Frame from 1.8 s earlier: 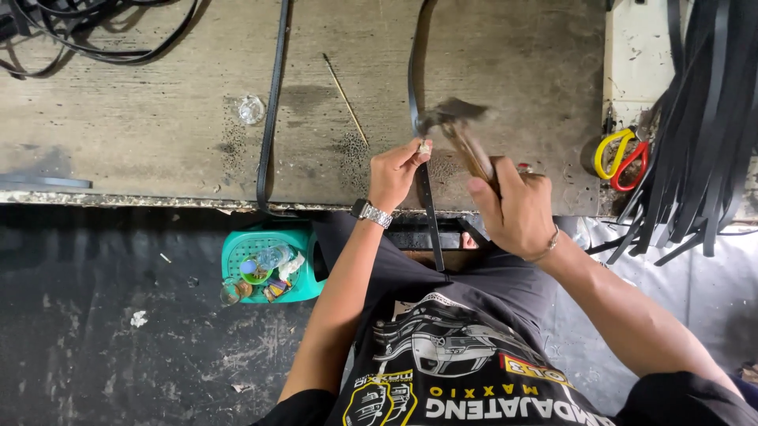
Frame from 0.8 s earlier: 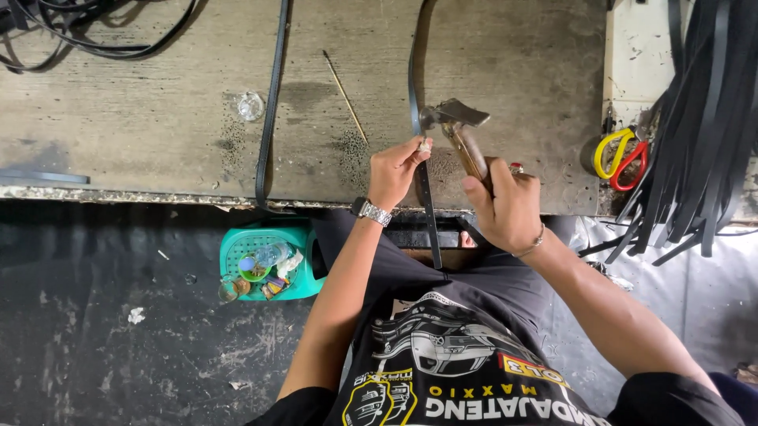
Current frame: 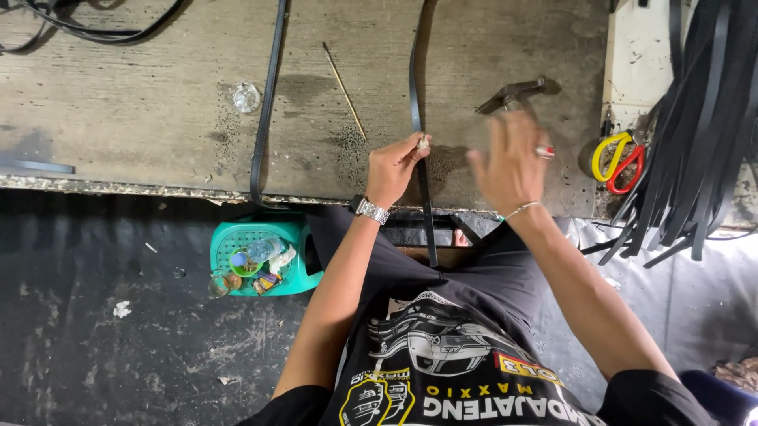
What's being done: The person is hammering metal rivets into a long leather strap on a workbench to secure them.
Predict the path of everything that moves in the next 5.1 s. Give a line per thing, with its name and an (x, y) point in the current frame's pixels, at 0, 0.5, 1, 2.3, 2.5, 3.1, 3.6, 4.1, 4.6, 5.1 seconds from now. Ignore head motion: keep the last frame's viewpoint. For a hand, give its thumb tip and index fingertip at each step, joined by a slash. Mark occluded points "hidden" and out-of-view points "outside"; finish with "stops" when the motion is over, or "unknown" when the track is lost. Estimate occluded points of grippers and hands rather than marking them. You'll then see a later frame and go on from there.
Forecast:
wooden-handled hammer: (516, 108) (516, 108) (516, 108) (464, 134) (462, 132) (530, 110) (534, 102) stops
small metal punch with wrapped grip: (423, 144) (395, 129) (405, 131) (422, 142) (421, 142) (419, 142) (393, 129) (402, 132) (406, 132) (416, 138)
left hand: (430, 151)/(427, 135) (397, 132)/(397, 119) (405, 135)/(406, 121) (425, 148)/(423, 135) (425, 148)/(423, 135) (426, 147)/(423, 132) (397, 133)/(397, 121) (406, 136)/(405, 123) (413, 137)/(410, 122) (423, 141)/(420, 130)
right hand: (474, 153)/(492, 121) (418, 181)/(421, 140) (418, 183)/(420, 141) (462, 167)/(481, 160) (462, 164)/(484, 160) (529, 138)/(543, 117) (416, 169)/(418, 136) (415, 183)/(420, 147) (416, 183)/(420, 148) (497, 127)/(523, 102)

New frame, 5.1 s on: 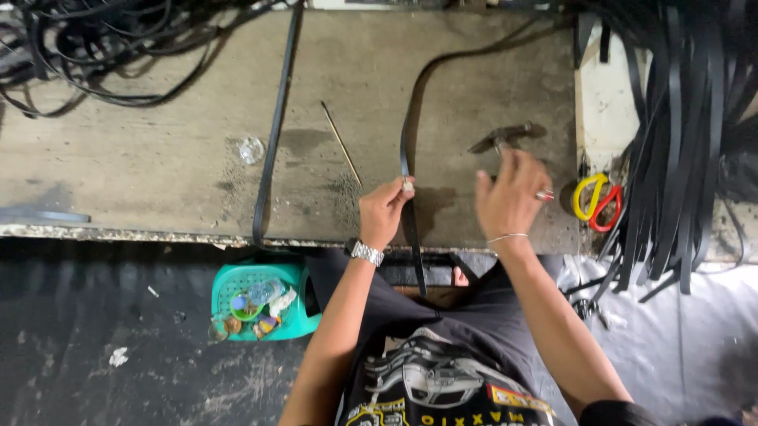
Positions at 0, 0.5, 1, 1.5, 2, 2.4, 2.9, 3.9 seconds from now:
wooden-handled hammer: (505, 146) (467, 171) (440, 191) (487, 159) (491, 166) (491, 166) (491, 166) (500, 159)
small metal punch with wrapped grip: (407, 187) (410, 188) (412, 188) (409, 188) (387, 179) (394, 181) (396, 183) (409, 190)
left hand: (414, 189)/(412, 180) (415, 191)/(415, 180) (414, 195)/(414, 185) (416, 192)/(412, 178) (389, 181)/(390, 169) (397, 184)/(398, 172) (399, 185)/(398, 172) (411, 193)/(412, 179)
right hand: (482, 175)/(503, 153) (465, 195)/(476, 183) (445, 210)/(462, 205) (477, 191)/(486, 167) (411, 220)/(410, 193) (410, 223)/(410, 195) (409, 224)/(411, 197) (501, 176)/(520, 167)

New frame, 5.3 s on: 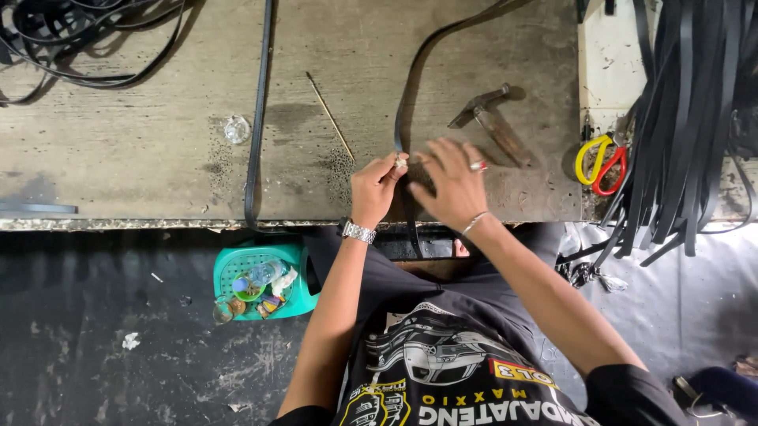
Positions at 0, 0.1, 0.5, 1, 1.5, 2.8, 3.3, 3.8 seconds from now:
small metal punch with wrapped grip: (400, 163) (391, 156) (362, 192) (392, 222) (355, 199) (402, 215) (409, 178) (415, 179)
long black leather strap: (398, 120) (398, 120) (398, 120) (397, 120) (373, 120) (418, 120) (435, 110) (425, 99)
left hand: (406, 167)/(405, 154) (395, 159)/(394, 148) (363, 198)/(374, 215) (406, 216)/(390, 217) (371, 191)/(371, 192) (422, 212)/(421, 211) (404, 185)/(418, 166) (387, 120)/(437, 123)
right hand: (412, 183)/(416, 154) (406, 189)/(412, 156) (408, 186)/(408, 158) (415, 184)/(400, 158) (391, 193)/(399, 154) (425, 182)/(416, 167) (463, 162)/(448, 133) (443, 182)/(429, 162)

